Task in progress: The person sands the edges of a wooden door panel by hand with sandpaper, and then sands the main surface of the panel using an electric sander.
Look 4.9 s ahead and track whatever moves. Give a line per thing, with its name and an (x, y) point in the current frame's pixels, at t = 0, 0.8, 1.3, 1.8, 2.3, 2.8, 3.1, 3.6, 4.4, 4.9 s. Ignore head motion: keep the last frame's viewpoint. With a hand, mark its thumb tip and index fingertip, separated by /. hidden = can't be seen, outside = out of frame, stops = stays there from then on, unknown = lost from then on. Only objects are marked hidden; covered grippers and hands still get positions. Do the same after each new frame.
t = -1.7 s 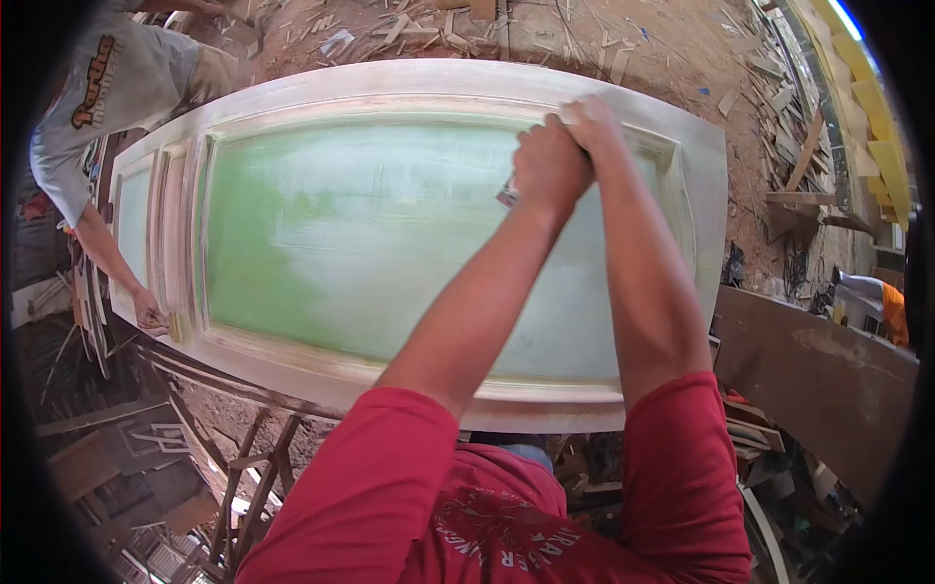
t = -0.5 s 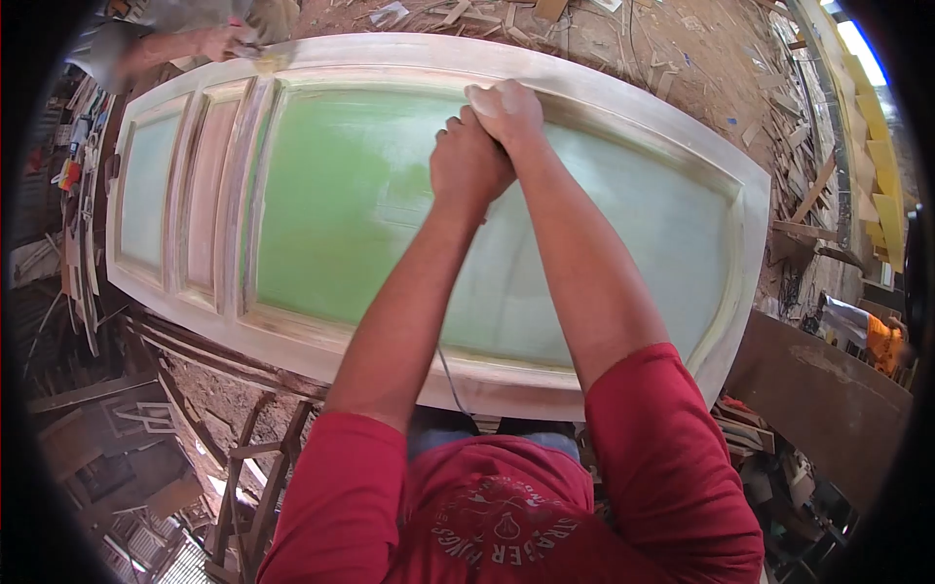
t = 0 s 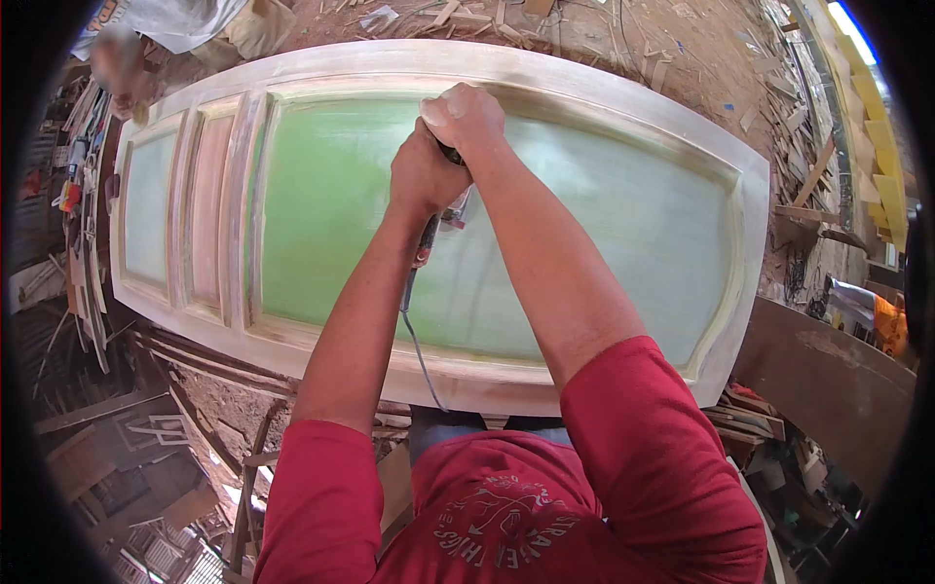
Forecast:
red and black corded electric sander: (441, 187) (672, 212) (684, 217) (575, 198) (428, 184) (542, 185) (631, 199) (717, 217) (651, 203) (497, 174)
left hand: (486, 152)/(443, 126) (720, 204)/(691, 182) (729, 221)/(707, 196) (626, 167)/(584, 151) (474, 143)/(432, 125) (596, 164)/(553, 130) (680, 188)/(645, 151) (758, 224)/(738, 191) (696, 198)/(665, 175) (526, 136)/(479, 135)
right hand: (435, 109)/(448, 111) (673, 149)/(677, 150) (688, 165)/(692, 169) (563, 113)/(575, 122) (416, 106)/(430, 108) (548, 110)/(551, 114) (646, 130)/(643, 132) (721, 160)/(723, 165) (644, 137)/(648, 142) (461, 98)/(480, 105)

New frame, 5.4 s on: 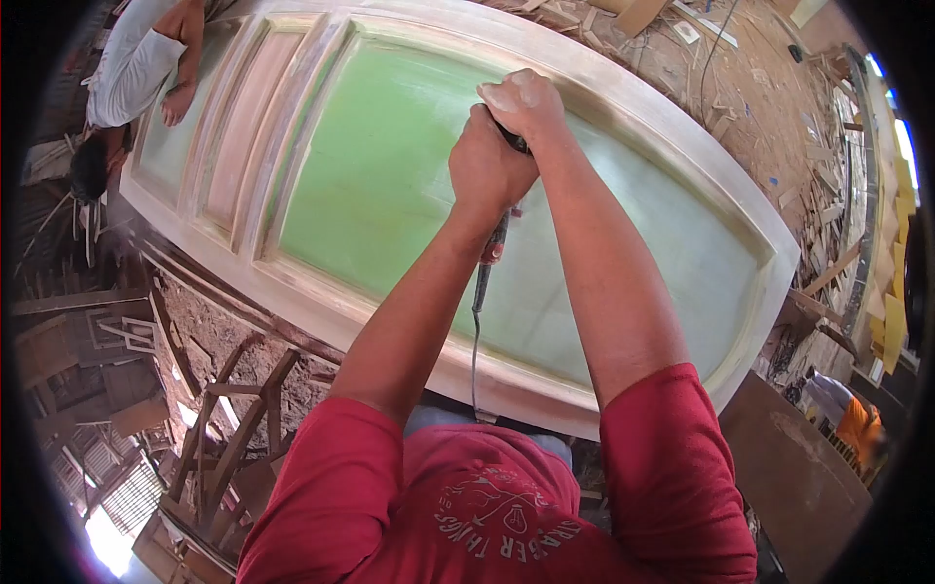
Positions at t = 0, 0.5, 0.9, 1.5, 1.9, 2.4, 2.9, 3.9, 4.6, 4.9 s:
red and black corded electric sander: (498, 171) (656, 245) (716, 304) (720, 322) (674, 253) (534, 176) (528, 172) (739, 298) (664, 200) (600, 153)
left hand: (552, 138)/(500, 125) (702, 247)/(676, 216) (758, 322)/(747, 294) (754, 343)/(748, 312) (717, 266)/(695, 233) (582, 150)/(534, 131) (586, 151)/(537, 121) (750, 333)/(752, 293) (686, 250)/(669, 191) (622, 197)/(609, 151)
right hand: (486, 93)/(504, 98) (661, 179)/(667, 179) (732, 260)/(734, 259) (742, 282)/(740, 284) (688, 197)/(689, 204) (522, 94)/(536, 101) (537, 95)/(543, 98) (765, 280)/(759, 282) (694, 185)/(688, 186) (634, 131)/(627, 141)

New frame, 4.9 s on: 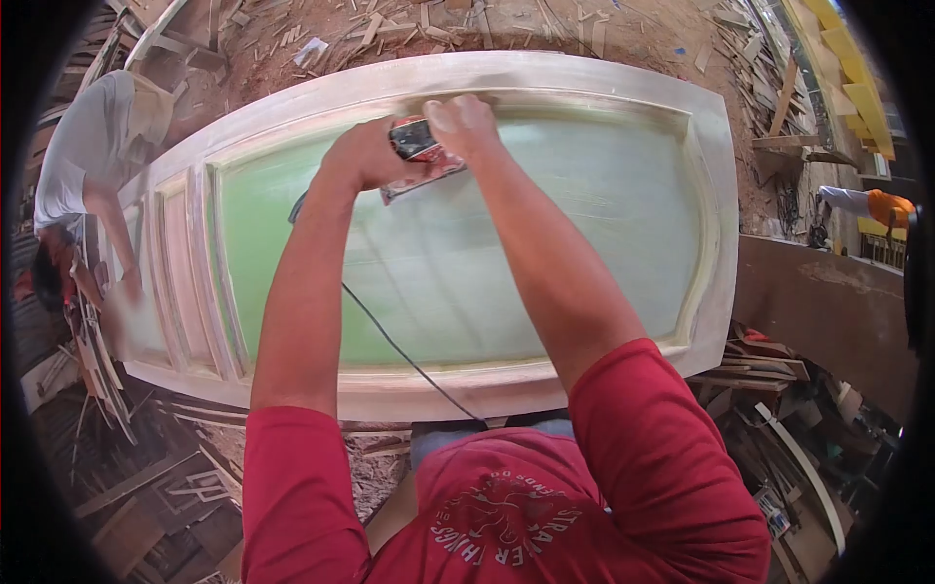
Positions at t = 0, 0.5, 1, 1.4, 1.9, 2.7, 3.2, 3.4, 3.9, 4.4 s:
red and black corded electric sander: (408, 152) (399, 159) (580, 150) (664, 171) (625, 161) (364, 165) (428, 157) (513, 151) (662, 177) (664, 190)
left hand: (434, 179)/(412, 145) (424, 185)/(405, 152) (611, 182)/(581, 150) (696, 205)/(666, 171) (661, 198)/(623, 165) (382, 188)/(368, 157) (454, 187)/(435, 150) (543, 183)/(525, 146) (693, 214)/(680, 181) (694, 225)/(677, 190)
right hand: (431, 109)/(440, 120) (423, 114)/(432, 132) (602, 121)/(598, 132) (689, 147)/(684, 162) (651, 134)/(647, 147) (383, 122)/(397, 130) (454, 117)/(458, 130) (539, 115)/(537, 129) (681, 157)/(676, 166) (686, 170)/(681, 175)

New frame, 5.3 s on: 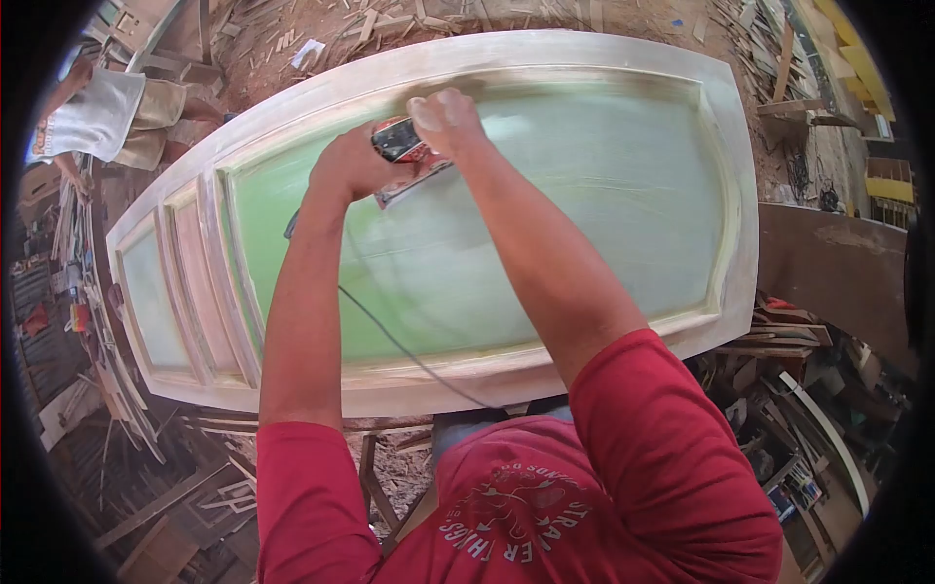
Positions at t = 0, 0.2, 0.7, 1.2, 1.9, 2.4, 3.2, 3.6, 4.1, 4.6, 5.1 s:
red and black corded electric sander: (396, 153) (345, 178) (395, 166) (597, 133) (695, 148) (593, 138) (343, 201) (387, 191) (570, 174) (653, 179) (521, 173)
left hand: (418, 175)/(400, 147) (365, 196)/(345, 167) (422, 190)/(395, 159) (628, 165)/(609, 127) (729, 180)/(709, 150) (629, 167)/(609, 133) (368, 222)/(342, 188) (415, 215)/(386, 179) (611, 207)/(563, 165) (688, 216)/(649, 182) (557, 206)/(512, 168)
right hand: (413, 106)/(426, 118) (355, 132)/(371, 139) (409, 122)/(421, 134) (615, 102)/(610, 113) (712, 127)/(705, 131) (612, 106)/(609, 117) (356, 156)/(371, 166) (402, 145)/(411, 152) (598, 131)/(598, 146) (678, 147)/(672, 161) (554, 123)/(555, 139)

